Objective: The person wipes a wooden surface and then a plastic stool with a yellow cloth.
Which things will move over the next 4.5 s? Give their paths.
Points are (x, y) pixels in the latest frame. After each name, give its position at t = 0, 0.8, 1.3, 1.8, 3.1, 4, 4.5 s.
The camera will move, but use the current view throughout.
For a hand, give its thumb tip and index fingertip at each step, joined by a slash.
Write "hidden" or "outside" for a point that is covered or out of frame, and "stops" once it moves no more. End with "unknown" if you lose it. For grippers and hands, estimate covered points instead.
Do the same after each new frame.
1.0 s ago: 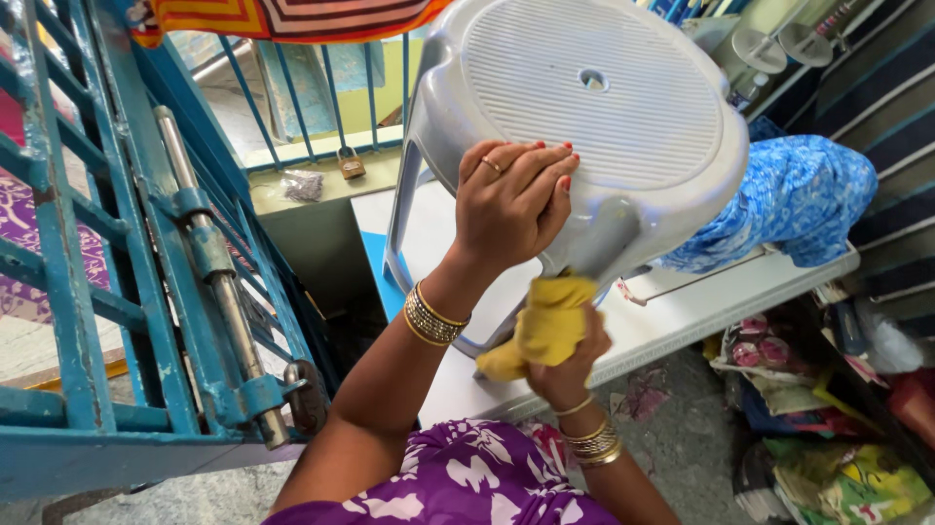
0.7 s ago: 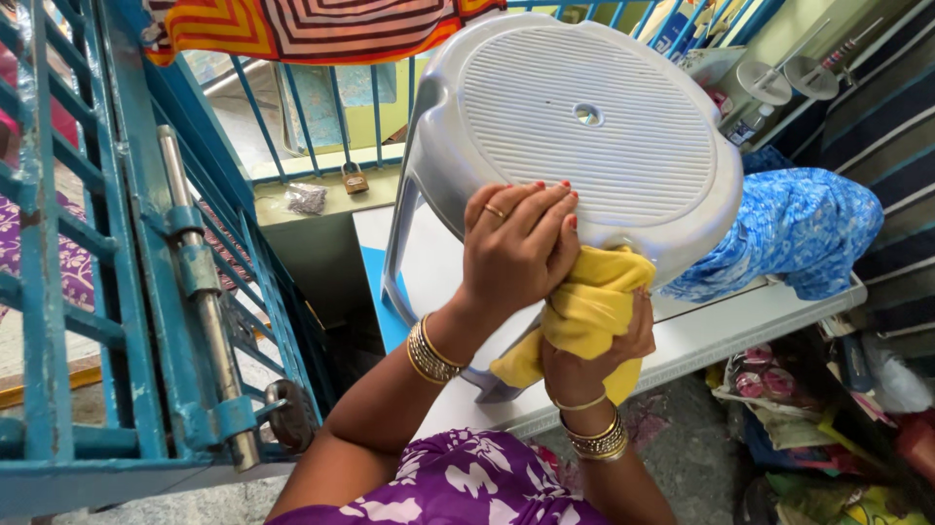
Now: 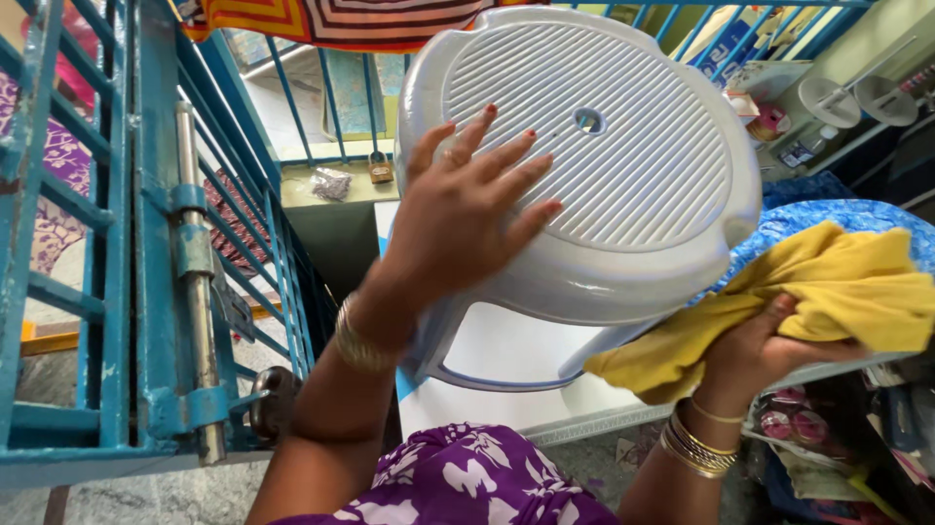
grey plastic stool: (570, 190) (566, 170) (573, 167) (571, 183) (563, 185) (563, 191) (551, 191)
yellow cloth: (789, 303) (740, 278) (631, 291) (660, 260) (543, 317) (556, 398) (761, 230)
left hand: (555, 215)/(555, 168) (539, 210)/(553, 167) (590, 209)/(585, 175) (533, 207)/(523, 165) (526, 207)/(529, 173) (538, 239)/(515, 189) (544, 249)/(520, 193)
right hand: (772, 298)/(859, 319) (692, 276)/(748, 249) (611, 296)/(669, 274) (609, 287)/(672, 254) (513, 323)/(533, 300) (545, 404)/(588, 375) (734, 185)/(803, 81)

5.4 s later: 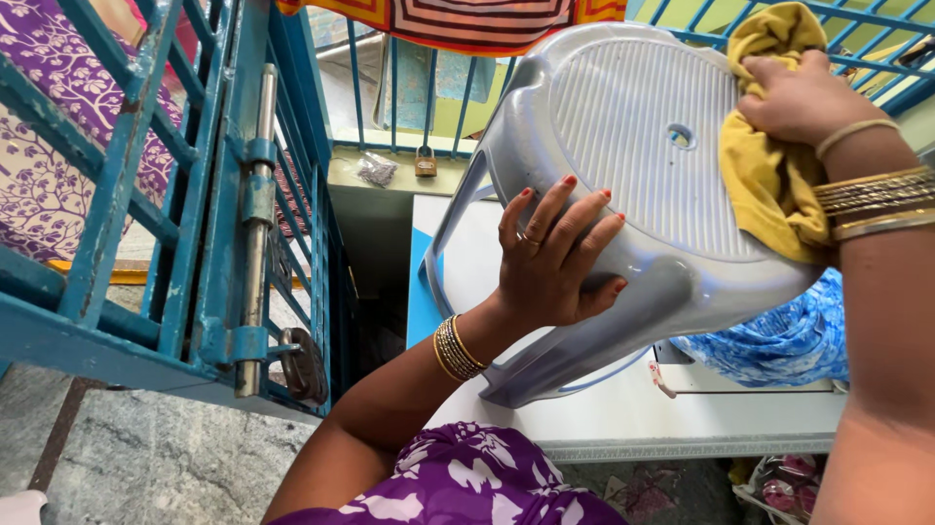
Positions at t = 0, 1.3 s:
grey plastic stool: (636, 204) (650, 247)
yellow cloth: (771, 146) (660, 426)
left hand: (624, 274)/(617, 216) (572, 253)/(562, 198)
right hand: (744, 103)/(749, 58) (699, 406)/(736, 396)

